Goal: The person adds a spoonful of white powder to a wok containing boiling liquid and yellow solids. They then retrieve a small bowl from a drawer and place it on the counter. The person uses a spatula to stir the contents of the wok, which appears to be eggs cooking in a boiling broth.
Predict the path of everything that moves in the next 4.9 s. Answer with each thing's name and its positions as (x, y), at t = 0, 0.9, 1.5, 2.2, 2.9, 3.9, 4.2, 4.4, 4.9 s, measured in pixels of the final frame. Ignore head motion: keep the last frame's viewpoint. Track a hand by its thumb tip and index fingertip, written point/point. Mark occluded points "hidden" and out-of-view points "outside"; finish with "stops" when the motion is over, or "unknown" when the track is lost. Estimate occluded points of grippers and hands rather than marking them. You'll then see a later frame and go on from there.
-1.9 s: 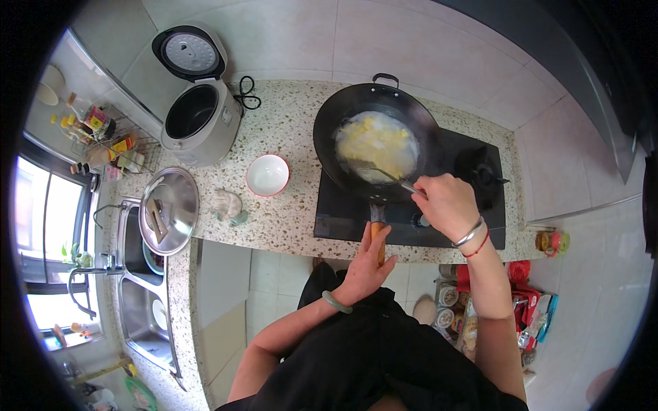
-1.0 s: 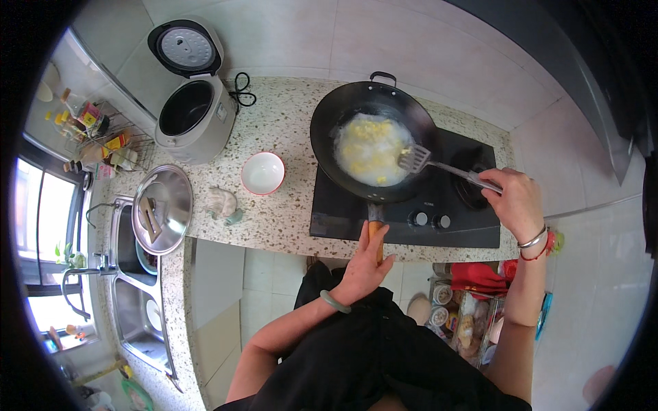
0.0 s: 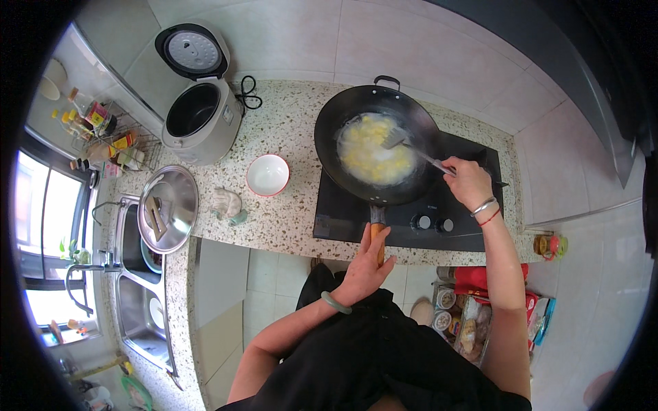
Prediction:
metal slotted spatula: (419, 153) (449, 170) (420, 186) (415, 163) (410, 150) (397, 142) (395, 140) stops
right hand: (446, 175)/(445, 165) (480, 190)/(481, 179) (452, 203)/(455, 195) (430, 175)/(433, 170) (448, 165)/(449, 155) (435, 148)/(438, 141) (432, 146)/(435, 140) (432, 143)/(435, 136) (428, 149)/(431, 142)

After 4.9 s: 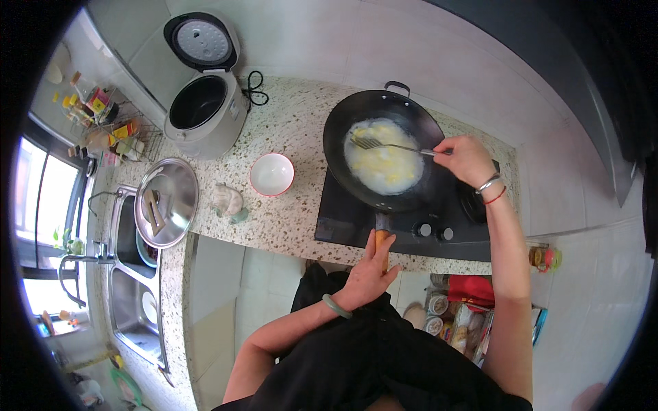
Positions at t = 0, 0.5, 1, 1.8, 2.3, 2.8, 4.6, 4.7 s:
metal slotted spatula: (401, 147) (430, 172) (442, 178) (417, 206) stops
right hand: (436, 159)/(439, 152) (462, 207)/(459, 192) (462, 235)/(468, 223) (422, 255)/(421, 258) (413, 258)/(412, 265) (416, 259)/(414, 264) stops

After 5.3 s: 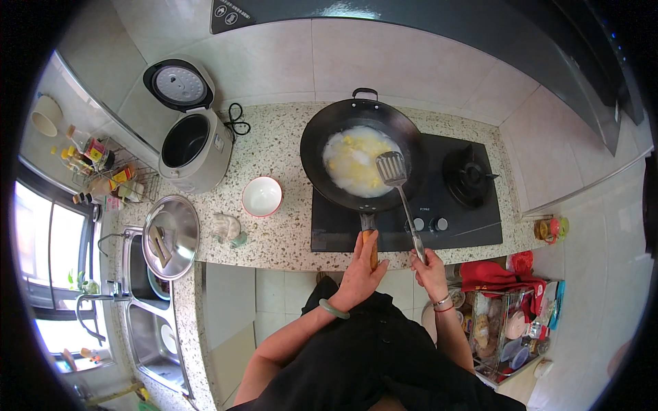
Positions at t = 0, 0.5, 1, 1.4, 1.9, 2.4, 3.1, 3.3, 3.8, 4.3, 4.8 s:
right hand: (411, 256)/(412, 254) (420, 255)/(427, 244) (425, 253)/(433, 241) stops

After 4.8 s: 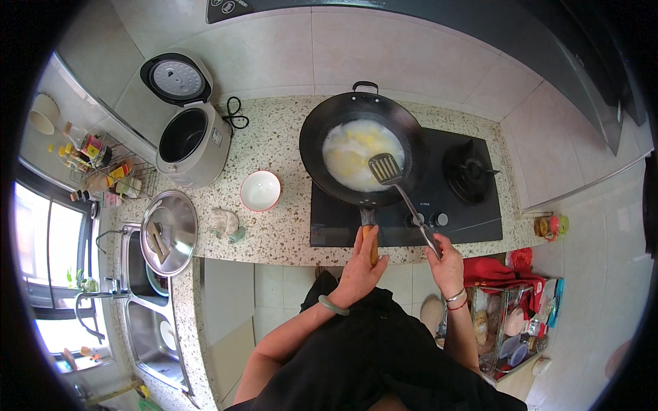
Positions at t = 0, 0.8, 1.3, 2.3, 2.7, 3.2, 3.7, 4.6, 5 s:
metal slotted spatula: (409, 203) (409, 205) (411, 206) (424, 185) (430, 192) (412, 189) (403, 181) (384, 167) (383, 172)
right hand: (427, 248)/(435, 235) (429, 247)/(435, 234) (433, 247)/(438, 232) (453, 214)/(452, 206) (455, 198)/(454, 197) (435, 195)/(435, 193) (423, 194)/(424, 192) (405, 180)/(401, 177) (410, 183)/(402, 181)

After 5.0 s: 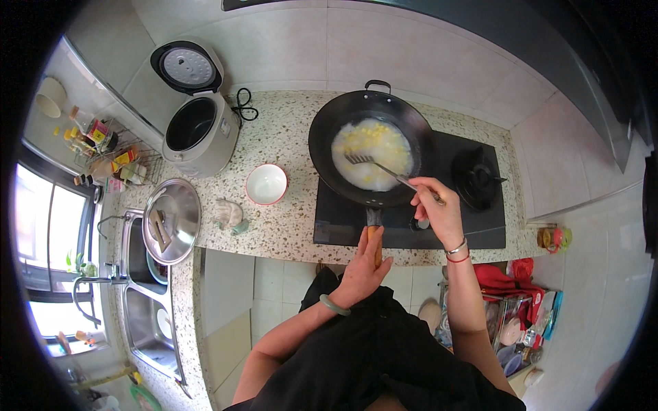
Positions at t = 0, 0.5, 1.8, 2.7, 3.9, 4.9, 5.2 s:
metal slotted spatula: (393, 174) (412, 175) (390, 167) (415, 165) (416, 164) (407, 160) (432, 173)
right hand: (419, 186)/(411, 184) (445, 191)/(436, 187) (423, 172)/(412, 172) (447, 180)/(438, 177) (446, 174)/(437, 172) (430, 176)/(423, 172) (461, 184)/(453, 182)

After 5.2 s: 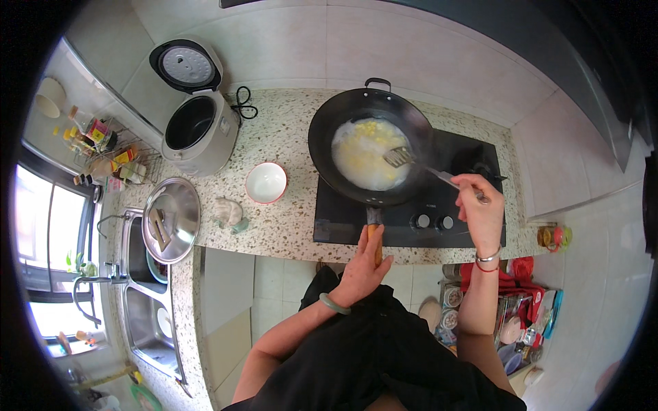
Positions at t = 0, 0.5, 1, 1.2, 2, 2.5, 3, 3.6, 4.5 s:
metal slotted spatula: (433, 172) (434, 195) (413, 179) (409, 176) (394, 165) (433, 179) (410, 194) (390, 176) (411, 166)
right hand: (462, 182)/(454, 180) (460, 199)/(452, 200) (436, 193)/(429, 192) (431, 190)/(424, 188) (416, 181)/(409, 180) (464, 187)/(454, 188) (440, 196)/(430, 201) (416, 181)/(406, 184) (443, 175)/(435, 174)

